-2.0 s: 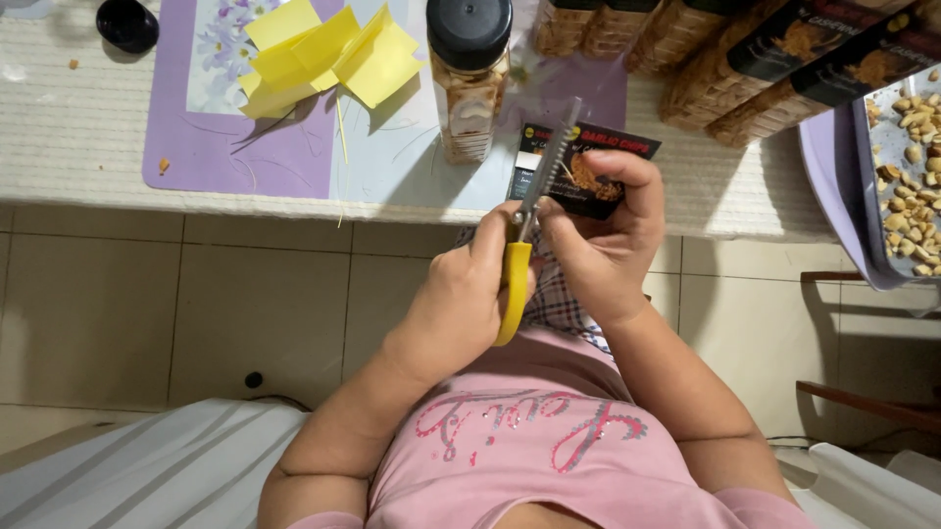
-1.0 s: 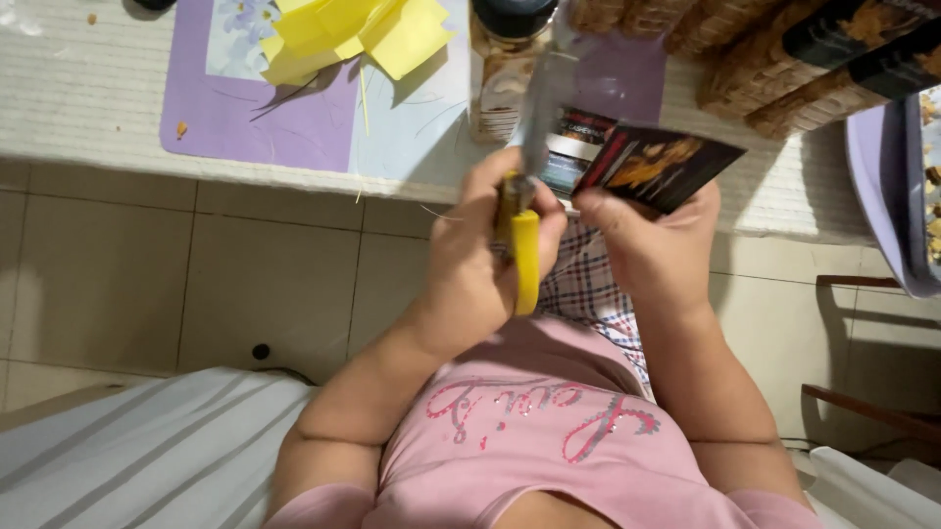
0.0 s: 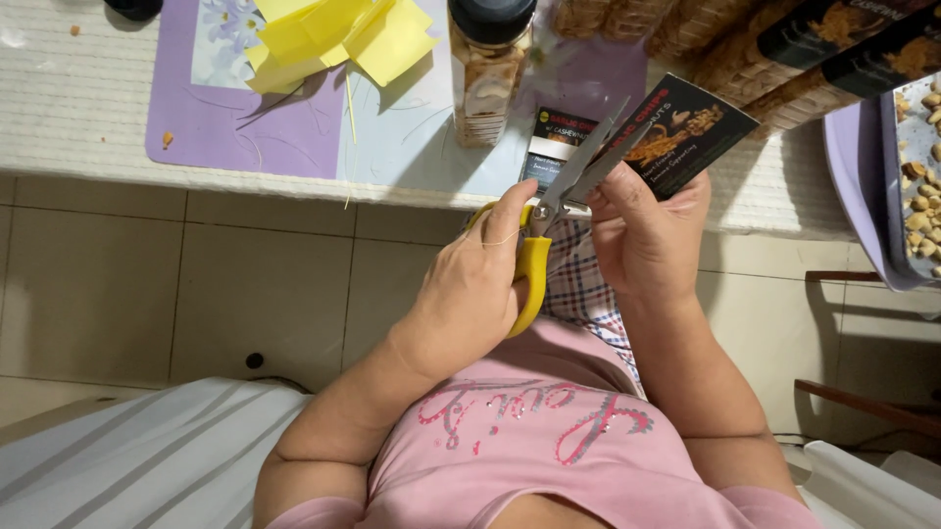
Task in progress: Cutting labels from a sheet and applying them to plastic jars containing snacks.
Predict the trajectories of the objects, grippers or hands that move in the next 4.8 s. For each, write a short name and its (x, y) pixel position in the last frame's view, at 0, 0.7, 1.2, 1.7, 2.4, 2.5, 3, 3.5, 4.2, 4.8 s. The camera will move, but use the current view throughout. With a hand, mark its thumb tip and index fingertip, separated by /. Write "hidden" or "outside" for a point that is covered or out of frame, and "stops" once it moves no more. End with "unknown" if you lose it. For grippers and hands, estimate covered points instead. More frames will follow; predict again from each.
yellow-handled scissors: (540, 216) (542, 214) (540, 217) (537, 213) (538, 213) (538, 213) (448, 205) (466, 201) (528, 228) (529, 224)
black garlic chips label: (676, 138) (674, 139) (670, 139) (646, 151) (639, 157) (639, 157) (572, 220) (586, 197) (663, 137) (654, 140)
left hand: (525, 270)/(529, 184) (516, 272)/(529, 188) (520, 263)/(532, 194) (521, 264)/(529, 188) (530, 261)/(532, 189) (525, 262)/(531, 188) (503, 220)/(475, 176) (515, 220)/(503, 219) (513, 278)/(512, 188) (515, 276)/(515, 186)
right hand: (604, 161)/(625, 126) (603, 161)/(621, 138) (599, 159)/(616, 133) (573, 171)/(591, 145) (574, 181)/(593, 150) (572, 182)/(592, 148) (544, 243)/(550, 248) (553, 222)/(559, 170) (621, 151)/(618, 135) (614, 151)/(614, 141)

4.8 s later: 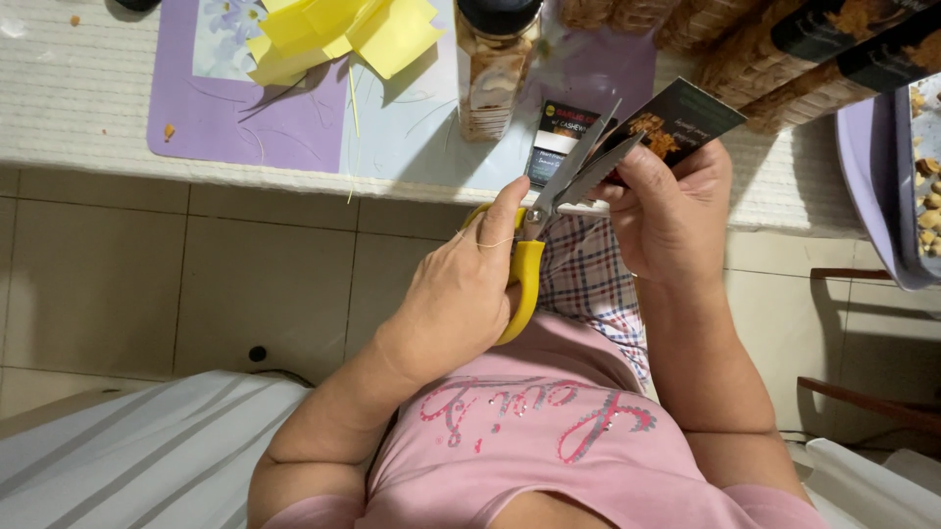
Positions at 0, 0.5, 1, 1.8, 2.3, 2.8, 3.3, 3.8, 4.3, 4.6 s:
yellow-handled scissors: (535, 219) (536, 217) (536, 221) (534, 222) (536, 221) (533, 218) (535, 220) (536, 214) (504, 206) (475, 208)
black garlic chips label: (665, 134) (665, 133) (659, 138) (659, 138) (661, 137) (646, 146) (648, 147) (636, 156) (611, 170) (569, 208)
left hand: (520, 271)/(521, 180) (516, 274)/(523, 183) (514, 279)/(523, 187) (504, 280)/(521, 189) (504, 279)/(525, 193) (502, 278)/(522, 187) (499, 280)/(527, 191) (515, 273)/(526, 184) (533, 257)/(504, 167) (510, 230)/(470, 171)
right hand: (623, 145)/(623, 134) (624, 146)/(621, 130) (651, 129)/(648, 110) (646, 128)/(645, 110) (649, 127)/(646, 106) (628, 139)/(626, 126) (627, 141)/(630, 128) (610, 148)/(604, 143) (586, 166)/(599, 145) (556, 235)/(574, 164)

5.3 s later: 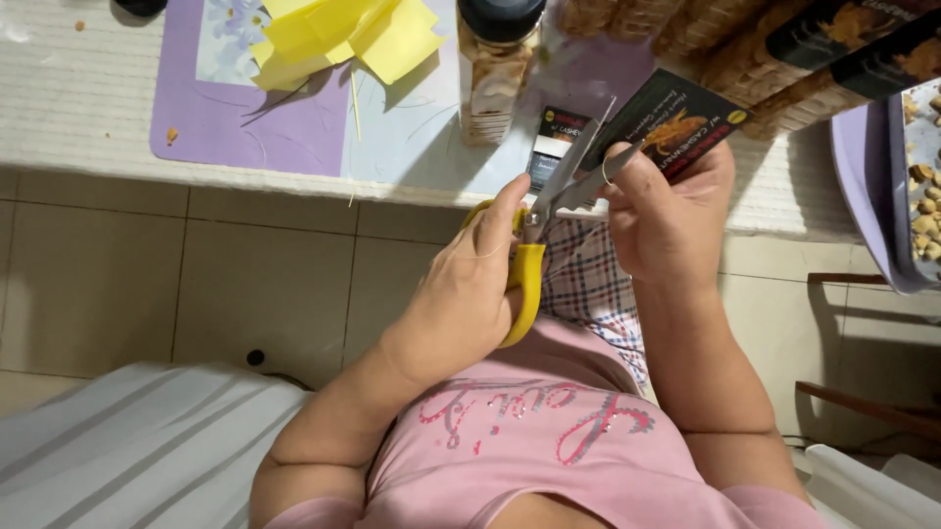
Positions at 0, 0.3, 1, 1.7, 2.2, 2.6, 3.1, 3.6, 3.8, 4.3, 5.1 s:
yellow-handled scissors: (535, 220) (535, 219) (534, 217) (534, 218) (537, 219) (538, 220) (543, 223) (539, 220) (538, 221) (540, 221) (297, 80)
black garlic chips label: (670, 131) (674, 133) (669, 138) (672, 141) (672, 143) (673, 144) (679, 143) (653, 167) (652, 167) (652, 167) (621, 140)
left hand: (518, 271)/(523, 182) (519, 265)/(521, 181) (514, 277)/(521, 177) (513, 278)/(524, 182) (509, 275)/(527, 187) (510, 276)/(529, 189) (512, 281)/(533, 193) (518, 270)/(526, 181) (516, 271)/(526, 182) (518, 272)/(531, 188) (307, 133)/(267, 73)
right hand: (619, 148)/(633, 139) (625, 152)/(651, 127) (622, 158)/(642, 127) (620, 159)/(642, 138) (621, 159)/(633, 133) (622, 159)/(635, 130) (674, 129)/(656, 126) (636, 150)/(634, 147) (635, 149)/(634, 152) (635, 149)/(633, 149) (589, 159)/(611, 115)

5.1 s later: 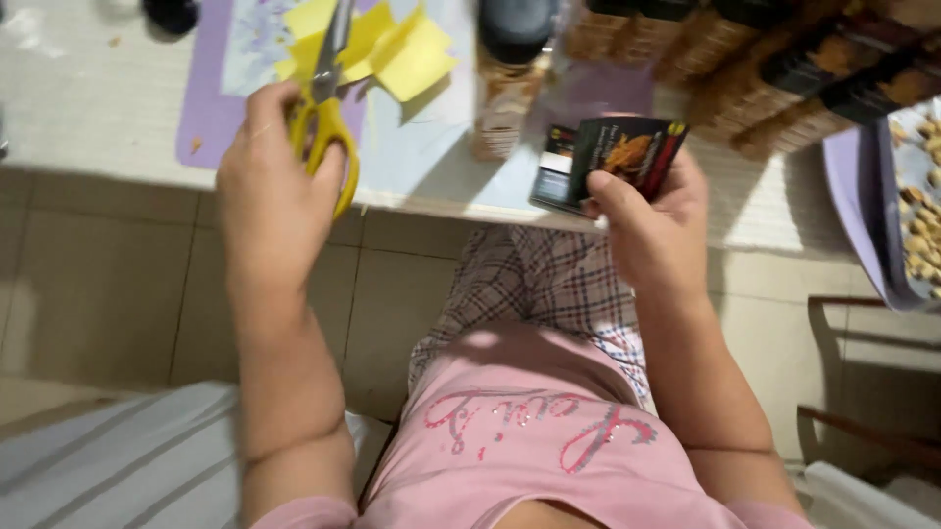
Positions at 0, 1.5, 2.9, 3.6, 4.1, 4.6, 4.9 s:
black garlic chips label: (626, 159) (601, 219) (611, 223) (609, 225) (574, 224) (528, 211) (528, 207)
left hand: (329, 146)/(296, 90) (550, 214)/(553, 212) (539, 208)/(542, 218) (540, 220)/(549, 230) (529, 226)/(527, 236) (541, 264)/(546, 271) (535, 263)/(519, 255)
right hand: (596, 176)/(617, 136) (563, 204)/(577, 197) (563, 201)/(579, 200) (559, 211)/(577, 209) (552, 224)/(576, 183) (565, 268)/(579, 213) (542, 246)/(563, 227)

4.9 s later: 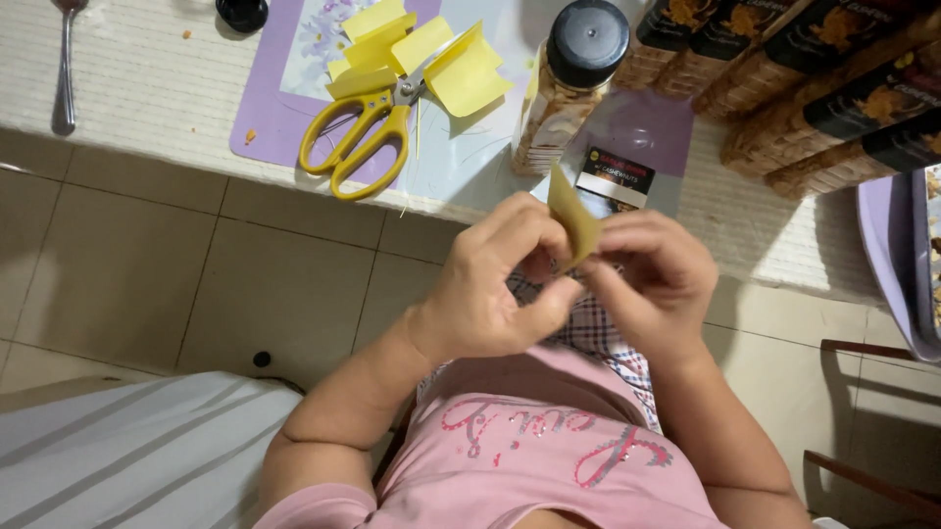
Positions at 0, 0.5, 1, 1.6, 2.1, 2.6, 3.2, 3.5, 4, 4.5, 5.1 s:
black garlic chips label: (572, 219) (582, 229) (573, 244) (542, 247) (481, 175) (553, 114) (571, 127) (573, 130) (575, 131) (573, 133) (571, 150)
black-capped plastic snack jar: (566, 97) (566, 97) (566, 97) (566, 97) (562, 89) (561, 134) (565, 140) (561, 140) (562, 141) (560, 130) (561, 138)
left hand: (579, 272)/(564, 263) (545, 225)/(512, 196) (530, 245)/(553, 234) (540, 248)/(529, 242) (470, 183)/(453, 178) (547, 128)/(506, 150) (566, 141)/(514, 160) (569, 144)/(516, 162) (570, 146)/(514, 163) (569, 145)/(518, 133) (582, 152)/(539, 52)
right hand: (578, 259)/(600, 243) (582, 265)/(588, 247) (540, 270)/(561, 200) (550, 249)/(556, 242) (536, 157)/(556, 86) (605, 162)/(553, 150) (622, 165)/(547, 150) (594, 167)/(561, 136) (583, 173)/(565, 135) (581, 173)/(568, 136) (578, 189)/(565, 148)

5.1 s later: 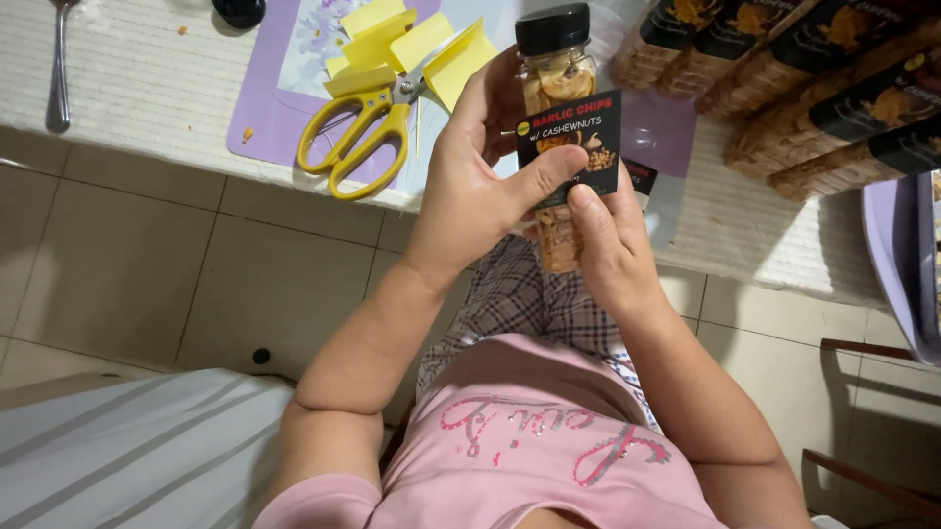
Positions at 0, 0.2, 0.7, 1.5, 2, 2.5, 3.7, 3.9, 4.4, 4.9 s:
black garlic chips label: (570, 150) (569, 152) (571, 152) (570, 148) (572, 147) (572, 146) (550, 177) (553, 178) (586, 155) (572, 162)
black-capped plastic snack jar: (560, 140) (560, 141) (558, 143) (558, 143) (560, 143) (559, 139) (541, 158) (544, 160) (574, 149) (563, 165)
left hand: (582, 152)/(538, 51) (581, 152)/(540, 55) (584, 153)/(541, 56) (584, 149)/(535, 54) (587, 147)/(534, 53) (588, 149)/(538, 53) (570, 141)/(537, 93) (561, 153)/(538, 91) (521, 194)/(571, 198) (570, 223)/(566, 197)
right hand: (578, 190)/(565, 147) (579, 193)/(569, 139) (578, 192)/(568, 145) (605, 189)/(565, 146) (584, 188)/(564, 139) (571, 191)/(568, 148) (553, 215)/(555, 157) (559, 214)/(557, 159) (606, 211)/(587, 158) (637, 239)/(560, 166)

